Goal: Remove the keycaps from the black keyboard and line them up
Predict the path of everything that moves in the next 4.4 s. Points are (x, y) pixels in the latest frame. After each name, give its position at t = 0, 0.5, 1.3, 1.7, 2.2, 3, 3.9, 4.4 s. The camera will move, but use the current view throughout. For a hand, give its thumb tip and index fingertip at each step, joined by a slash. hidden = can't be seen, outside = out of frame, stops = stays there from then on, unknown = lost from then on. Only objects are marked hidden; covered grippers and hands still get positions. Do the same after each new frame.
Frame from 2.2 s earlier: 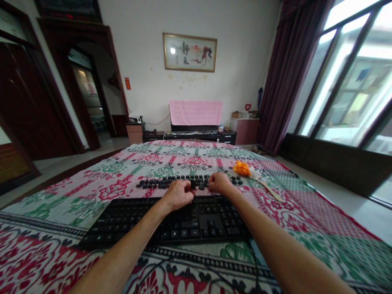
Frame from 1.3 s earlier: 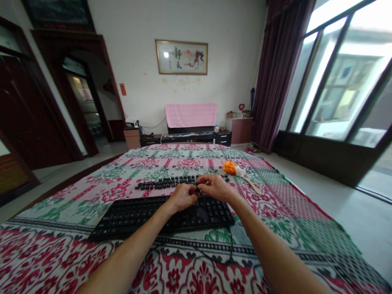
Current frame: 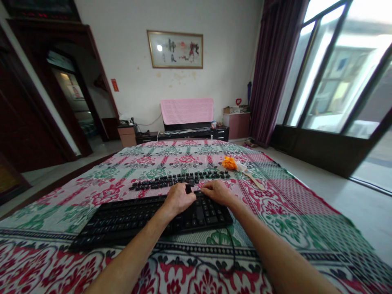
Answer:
black-handled wire keycap puller: (188, 189) (186, 189) (188, 189) (175, 185) (171, 182) (169, 178) (174, 180) (175, 180)
black keycap: hidden hidden hidden hidden (188, 193) (201, 178) (204, 183) (201, 182)
left hand: (192, 194)/(193, 196) (189, 195)/(190, 195) (190, 195)/(191, 193) (182, 194)/(183, 189) (181, 191)/(180, 185) (181, 180)/(179, 178) (185, 182)/(183, 180) (186, 183)/(185, 182)
right hand: (204, 190)/(204, 195) (201, 191)/(193, 191) (201, 191)/(194, 191) (201, 191)/(194, 192) (192, 195)/(185, 191) (202, 182)/(200, 180) (207, 184)/(203, 185) (205, 184)/(202, 183)

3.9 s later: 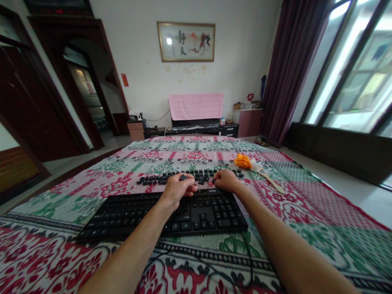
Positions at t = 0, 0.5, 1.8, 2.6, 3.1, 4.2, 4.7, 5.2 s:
black-handled wire keycap puller: (183, 177) (184, 177) (190, 181) (200, 186) (198, 185) (191, 182) (201, 184) (190, 179)
left hand: (195, 180)/(193, 178) (196, 181)/(194, 179) (201, 185)/(202, 186) (210, 193)/(211, 195) (211, 187)/(208, 194) (205, 188)/(201, 186) (208, 188)/(206, 187) (204, 180)/(202, 185)

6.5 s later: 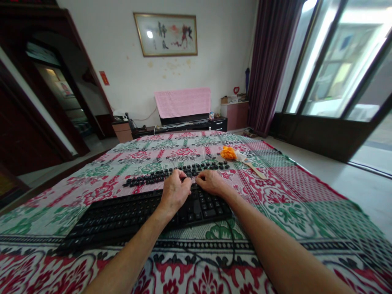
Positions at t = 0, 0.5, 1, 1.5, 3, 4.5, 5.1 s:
black-handled wire keycap puller: (182, 178) (180, 178) (179, 180) (179, 180) (180, 174) (174, 175) (173, 175)
left hand: (188, 178)/(185, 178) (192, 179)/(188, 180) (193, 183)/(193, 183) (192, 182)/(193, 182) (188, 175)/(187, 177) (183, 175)/(183, 177) (183, 175)/(182, 177)
right hand: (198, 178)/(198, 183) (198, 178)/(198, 184) (198, 178)/(198, 183) (198, 179)/(199, 184) (198, 179)/(198, 184) (210, 176)/(211, 175) (211, 178)/(210, 179)

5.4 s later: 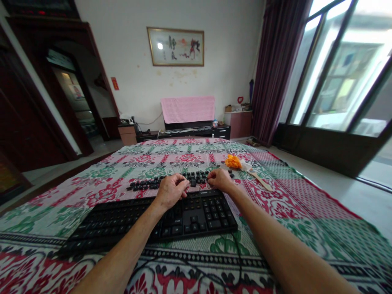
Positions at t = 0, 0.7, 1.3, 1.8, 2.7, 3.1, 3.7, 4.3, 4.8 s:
black-handled wire keycap puller: (179, 181) (180, 179) (191, 184) (196, 185) (195, 187) (192, 186) (202, 185) (193, 169) (186, 173)
left hand: (189, 182)/(188, 184) (190, 181)/(188, 183) (202, 184)/(199, 186) (207, 186)/(205, 188) (208, 187)/(205, 189) (202, 187)/(201, 189) (211, 189)/(210, 190) (204, 170)/(199, 171) (198, 173)/(195, 175)
right hand: (211, 181)/(208, 181) (212, 177)/(209, 178) (212, 184)/(209, 187) (211, 185)/(210, 189) (212, 185)/(210, 190) (211, 185)/(210, 190) (211, 186)/(210, 190) (211, 184)/(208, 188) (203, 193)/(199, 192)

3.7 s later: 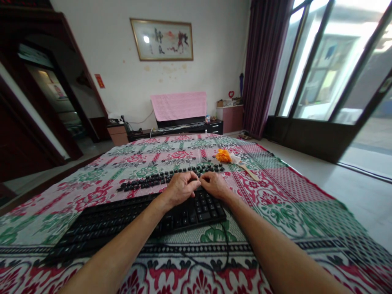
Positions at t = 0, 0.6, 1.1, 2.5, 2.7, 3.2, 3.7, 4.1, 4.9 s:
black-handled wire keycap puller: (191, 180) (181, 166) (174, 169) (170, 171) (170, 172) (172, 172) (175, 174) (182, 177) (194, 181)
black keycap: hidden hidden (189, 186) (206, 176) (208, 177) (203, 174) (203, 173) hidden hidden
left hand: (199, 183)/(199, 185) (191, 165)/(188, 167) (186, 169)/(184, 171) (180, 169)/(179, 171) (180, 169)/(179, 171) (181, 170)/(181, 172) (184, 172)/(184, 174) (192, 176)/(191, 177) (203, 182)/(203, 184)
right hand: (201, 180)/(201, 185) (201, 178)/(199, 183) (193, 188)/(189, 187) (213, 179)/(205, 177) (210, 177)/(207, 176) (207, 175)/(202, 173) (207, 174)/(204, 176) (206, 176)/(204, 179) (204, 181)/(202, 183)

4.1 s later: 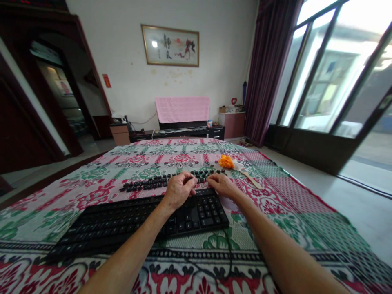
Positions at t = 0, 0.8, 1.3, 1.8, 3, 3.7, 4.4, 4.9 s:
black-handled wire keycap puller: (186, 180) (199, 185) (200, 184) (200, 186) (199, 186) (192, 183) (202, 180) (203, 180)
left hand: (196, 180)/(196, 181) (207, 187)/(207, 188) (207, 185)/(208, 187) (209, 188)/(209, 189) (208, 188)/(208, 190) (203, 184)/(200, 186) (209, 183)/(209, 186) (210, 183)/(209, 186)

